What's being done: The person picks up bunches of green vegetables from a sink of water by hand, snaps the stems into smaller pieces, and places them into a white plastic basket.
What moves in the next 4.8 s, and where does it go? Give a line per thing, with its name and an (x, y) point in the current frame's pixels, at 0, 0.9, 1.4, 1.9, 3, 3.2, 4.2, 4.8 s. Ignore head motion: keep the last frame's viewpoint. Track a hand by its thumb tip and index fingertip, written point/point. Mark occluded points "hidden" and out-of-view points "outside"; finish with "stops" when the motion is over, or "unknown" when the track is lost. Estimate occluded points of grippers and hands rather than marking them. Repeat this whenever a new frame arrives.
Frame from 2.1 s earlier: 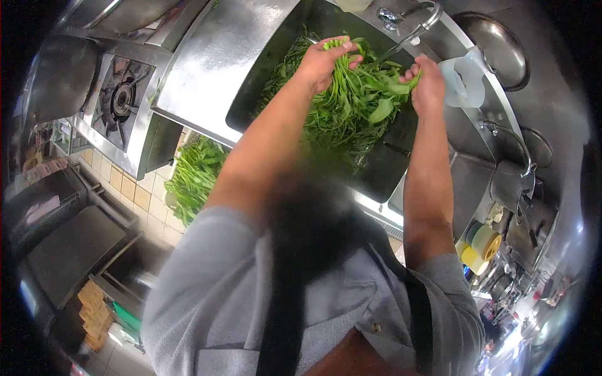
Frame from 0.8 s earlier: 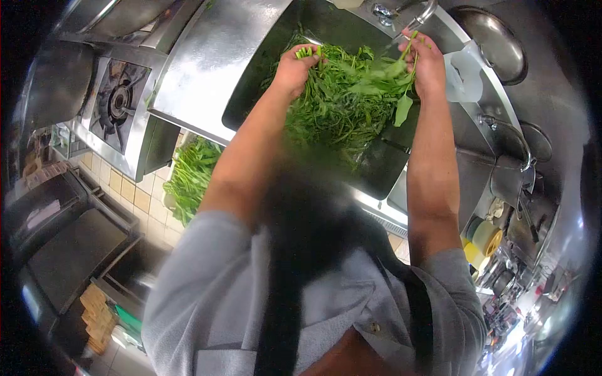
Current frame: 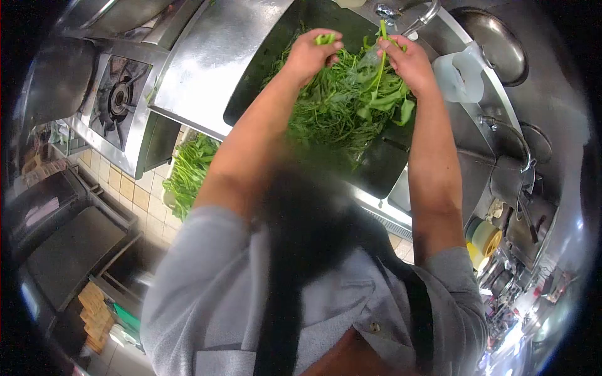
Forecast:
bunch of leafy green stalks: (362, 77) (366, 80) (365, 81) (364, 80) (362, 82) (366, 84) (359, 81) (369, 89)
left hand: (341, 43)/(340, 37) (370, 41)/(366, 35) (360, 36)/(362, 31) (369, 41)/(370, 39) (358, 45)/(360, 42) (366, 49)/(367, 46) (322, 33)/(320, 35) (362, 40)/(360, 32)
right hand: (382, 41)/(380, 42) (386, 51)/(386, 49) (371, 58)/(373, 58) (373, 57)/(371, 56) (376, 57)/(375, 55) (378, 61)/(377, 61) (419, 55)/(413, 54) (383, 68)/(380, 71)

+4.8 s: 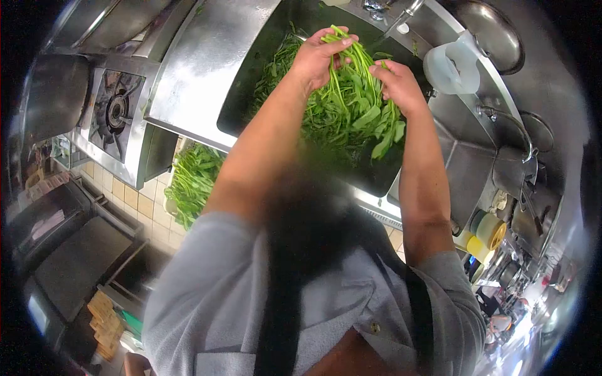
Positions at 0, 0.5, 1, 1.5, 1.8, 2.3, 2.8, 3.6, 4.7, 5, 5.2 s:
bunch of leafy green stalks: (359, 86) (354, 84) (357, 77) (346, 85) (351, 85) (354, 84) (346, 84) (348, 98) (354, 94) (353, 92) (352, 90)
left hand: (348, 37)/(346, 29) (358, 41)/(352, 33) (341, 37)/(336, 34) (351, 48)/(343, 48) (347, 49)/(338, 50) (328, 41)/(317, 44) (334, 47)/(329, 49) (338, 59)/(336, 56) (343, 50)/(341, 48) (343, 44)/(340, 41) (349, 41)/(347, 38)
right hand: (372, 65)/(370, 67) (363, 59)/(368, 55) (389, 46)/(384, 48) (356, 59)/(362, 54) (381, 49)/(379, 48) (366, 62)/(375, 56) (368, 52)/(372, 48) (353, 80)/(354, 69) (376, 59)/(371, 58) (359, 69)/(359, 63) (359, 65)/(362, 57)

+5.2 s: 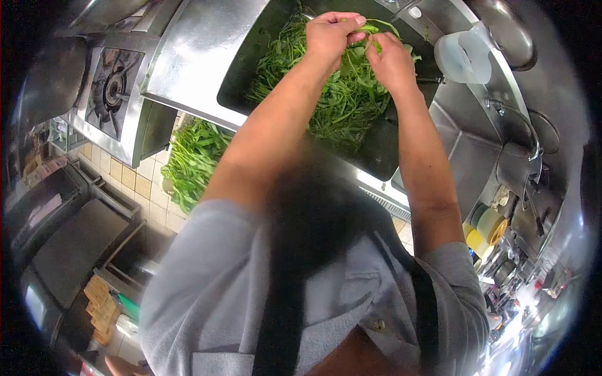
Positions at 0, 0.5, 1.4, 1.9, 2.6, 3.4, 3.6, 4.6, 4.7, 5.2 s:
bunch of leafy green stalks: (361, 68) (370, 38) (378, 84) (374, 62) (393, 70) (181, 161) (192, 160) stops
left hand: (361, 17)/(359, 15) (314, 29)/(310, 25) (314, 58)/(313, 55) (374, 23)/(373, 22) (404, 82)/(397, 63) (178, 164)/(169, 167) (200, 164)/(181, 167) unknown
right hand: (370, 43)/(373, 36) outside (389, 65)/(392, 63) (384, 27)/(385, 23) (434, 17)/(424, 8) (394, 119)/(393, 116) (406, 132)/(405, 127) (429, 153)/(428, 148) (429, 157)/(429, 151) (421, 110)/(419, 105)

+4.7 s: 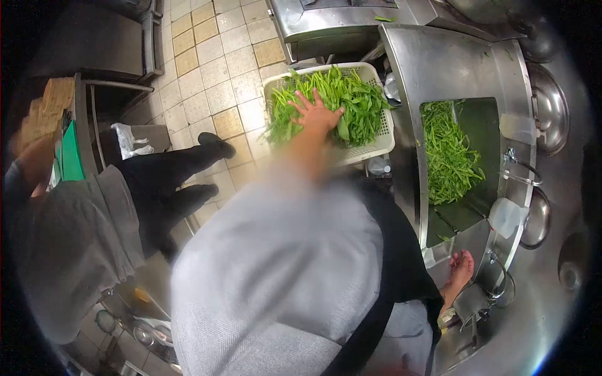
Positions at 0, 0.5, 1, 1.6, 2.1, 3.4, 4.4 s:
bunch of leafy green stalks: hidden hidden (400, 127) (400, 127) (392, 121) (478, 173) (486, 175)
left hand: (344, 107)/(313, 86) (336, 104)/(307, 84) (441, 101)/(446, 67) (443, 100)/(446, 67) (440, 100)/(445, 66) (482, 155)/(487, 115) (505, 157)/(498, 154)
right hand: (465, 251)/(465, 248) (486, 225)/(484, 222) (492, 140)/(488, 133) (405, 163)/(398, 157) (391, 126)/(400, 104) (501, 163)/(498, 161) (509, 175)/(507, 171)

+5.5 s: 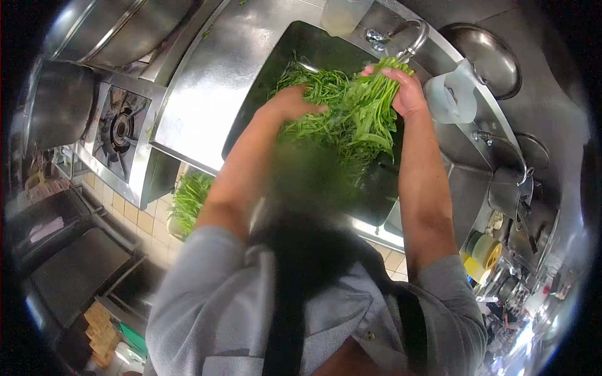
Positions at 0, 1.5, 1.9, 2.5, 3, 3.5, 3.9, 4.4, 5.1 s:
bunch of leafy green stalks: (374, 105) (412, 112) (422, 116) (422, 119) (416, 121) (409, 127) (391, 110) (352, 96) (345, 82)
left hand: (322, 110)/(304, 84) (397, 109)/(390, 82) (379, 71)/(370, 66) (376, 82)/(370, 73) (402, 84)/(403, 77) (377, 145)/(364, 126) (395, 90)/(392, 77) (357, 88)/(355, 71) (359, 57)/(355, 50)
right hand: (384, 67)/(374, 64) (409, 127)/(408, 113) (421, 130)/(418, 116) (418, 138)/(415, 121) (414, 145)/(409, 131) (401, 146)/(400, 133) (377, 139)/(378, 119) (374, 64)/(368, 68) (369, 68)/(365, 65)

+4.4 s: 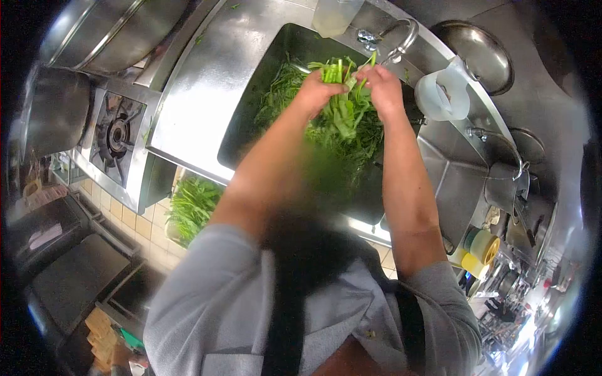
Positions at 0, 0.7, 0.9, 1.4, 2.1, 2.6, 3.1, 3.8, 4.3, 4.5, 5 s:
bunch of leafy green stalks: (342, 96) (339, 83) (342, 84) (342, 96) (336, 97) (329, 93) (317, 110) (340, 89) (338, 94) (335, 97) (338, 100)
left hand: (349, 88)/(347, 71) (350, 57)/(346, 51) (352, 64)/(349, 59) (356, 74)/(352, 70) (340, 76)/(341, 64) (329, 73)/(327, 67) (323, 98)/(320, 90) (360, 66)/(355, 64) (348, 68)/(345, 67) (347, 66)/(343, 68) (348, 73)/(339, 72)
right hand: (366, 64)/(360, 68) (361, 68)/(357, 65) (368, 63)/(362, 61) (355, 56)/(353, 59) (356, 61)/(356, 64) (380, 56)/(376, 56) (403, 50)/(399, 46) (366, 78)/(362, 77) (390, 68)/(384, 68) (402, 66)/(394, 65) (364, 80)/(364, 78)

